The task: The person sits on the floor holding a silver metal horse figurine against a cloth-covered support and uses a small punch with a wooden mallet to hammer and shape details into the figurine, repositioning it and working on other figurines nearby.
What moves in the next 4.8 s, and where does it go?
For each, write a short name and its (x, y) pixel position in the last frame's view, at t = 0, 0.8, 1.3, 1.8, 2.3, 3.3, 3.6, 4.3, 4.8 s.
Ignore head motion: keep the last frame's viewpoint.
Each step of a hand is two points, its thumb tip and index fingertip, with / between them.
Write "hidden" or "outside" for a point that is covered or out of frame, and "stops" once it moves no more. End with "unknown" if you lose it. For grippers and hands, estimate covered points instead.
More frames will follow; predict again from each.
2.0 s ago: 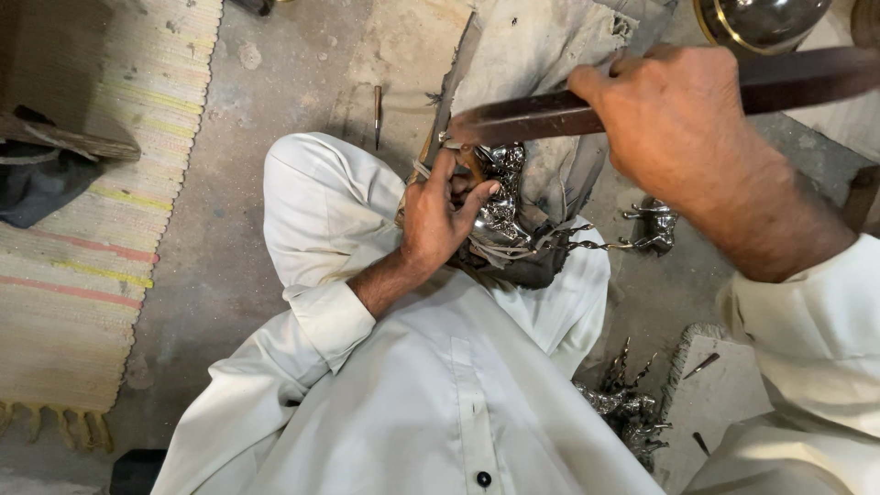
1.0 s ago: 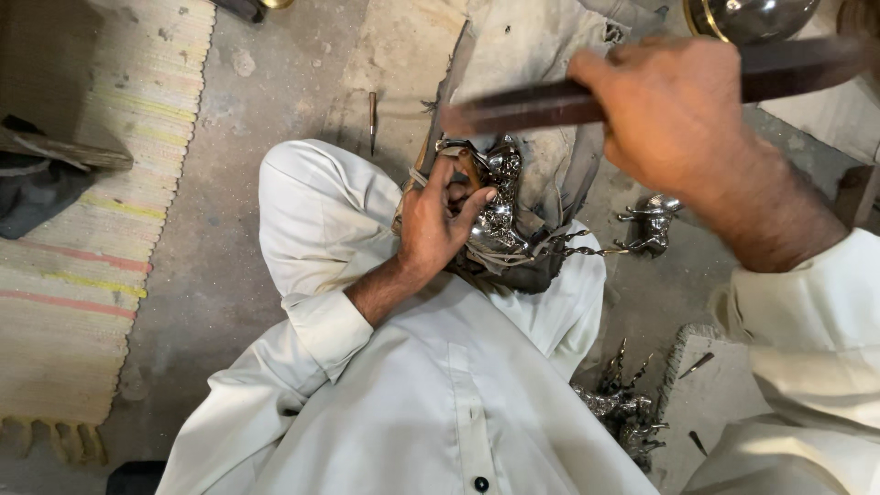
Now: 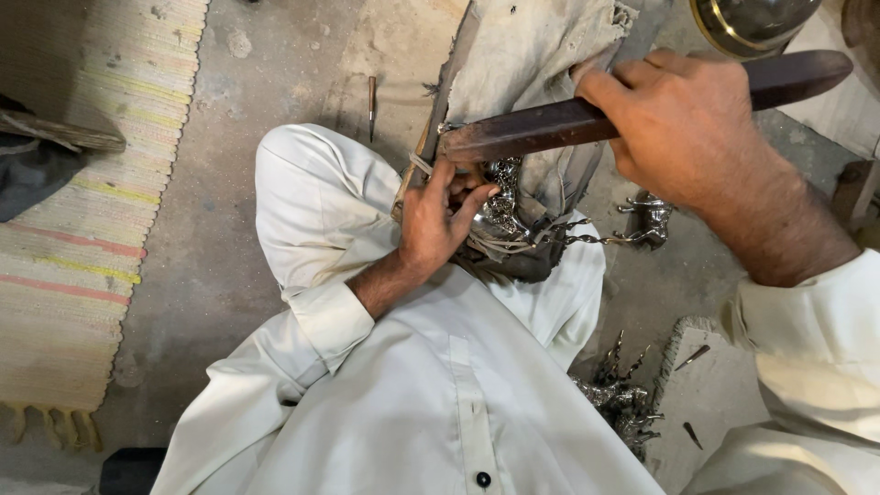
dark wooden mallet stick: (646, 106) (661, 87) (665, 97) (635, 76) (648, 127) (649, 127) (640, 123) (683, 130) (685, 127)
right hand: (620, 128)/(595, 87) (636, 108)/(608, 70) (630, 114)/(610, 70) (628, 105)/(624, 63) (630, 147)/(615, 103) (623, 143)/(623, 113) (631, 142)/(625, 112) (657, 144)/(645, 116) (661, 131)/(656, 108)

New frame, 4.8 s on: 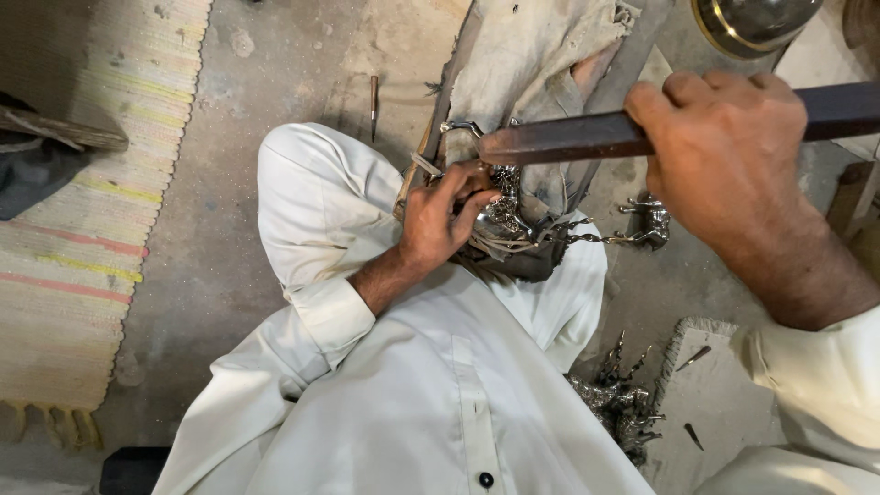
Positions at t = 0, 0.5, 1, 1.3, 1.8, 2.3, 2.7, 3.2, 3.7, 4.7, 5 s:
dark wooden mallet stick: (687, 127) (654, 146) (655, 183) (652, 191) (643, 166) (683, 171) (683, 170) (667, 172) (659, 164) (682, 189) (653, 206)
small orange-brown punch: hidden (465, 157) (507, 182) (502, 183) (498, 184) (496, 189) (501, 189) (504, 189) (506, 188) (505, 189) (485, 165)
left hand: (494, 193)/(481, 167) (477, 176)/(461, 149) (508, 207)/(508, 177) (506, 206)/(503, 175) (500, 203)/(495, 179) (505, 203)/(488, 186) (509, 204)/(500, 181) (507, 207)/(501, 175) (508, 210)/(506, 176) (507, 205)/(512, 177) (494, 189)/(497, 153)
right hand: (664, 131)/(658, 107) (646, 163)/(649, 131) (637, 200)/(643, 169) (634, 204)/(639, 177) (629, 172)/(637, 155) (649, 181)/(648, 155) (661, 178)/(658, 154) (651, 184)/(659, 160) (654, 178)/(661, 163) (656, 201)/(658, 175) (621, 226)/(641, 208)

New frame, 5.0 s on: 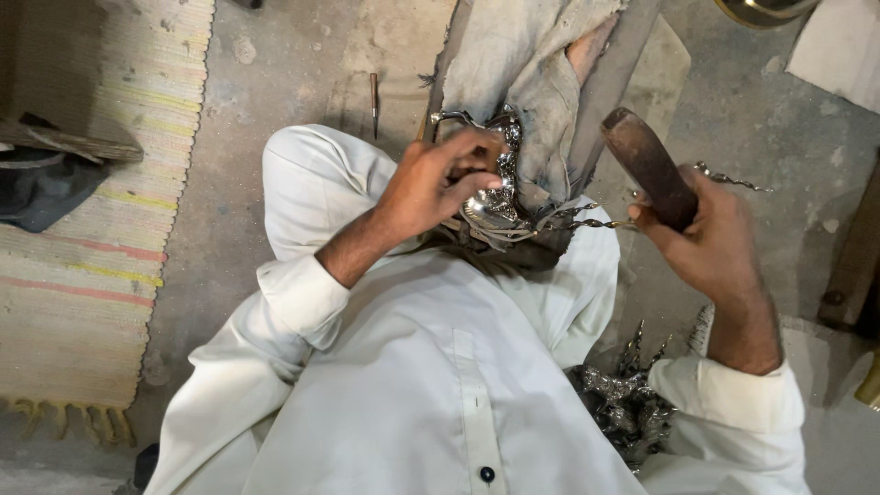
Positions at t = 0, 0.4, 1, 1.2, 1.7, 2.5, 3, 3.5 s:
dark wooden mallet stick: (665, 188) (631, 230) (641, 230) (653, 224) (680, 234) (649, 251) (637, 264) (605, 259)
small orange-brown punch: (487, 155) (527, 190) (533, 191) (534, 191) (538, 194) (539, 200) stops
left hand: (496, 180)/(498, 142) (506, 202)/(533, 178) (516, 207)/(534, 180) (509, 201)/(541, 178) (518, 206)/(536, 184) (517, 212)/(542, 191) (516, 214)/(548, 192) (517, 216)/(554, 197)
right hand: (633, 211)/(653, 191) (618, 247)/(642, 222) (636, 243)/(647, 207) (641, 236)/(661, 207) (634, 239)/(661, 219) (623, 257)/(647, 234) (605, 259)/(633, 248) (593, 266)/(614, 254)

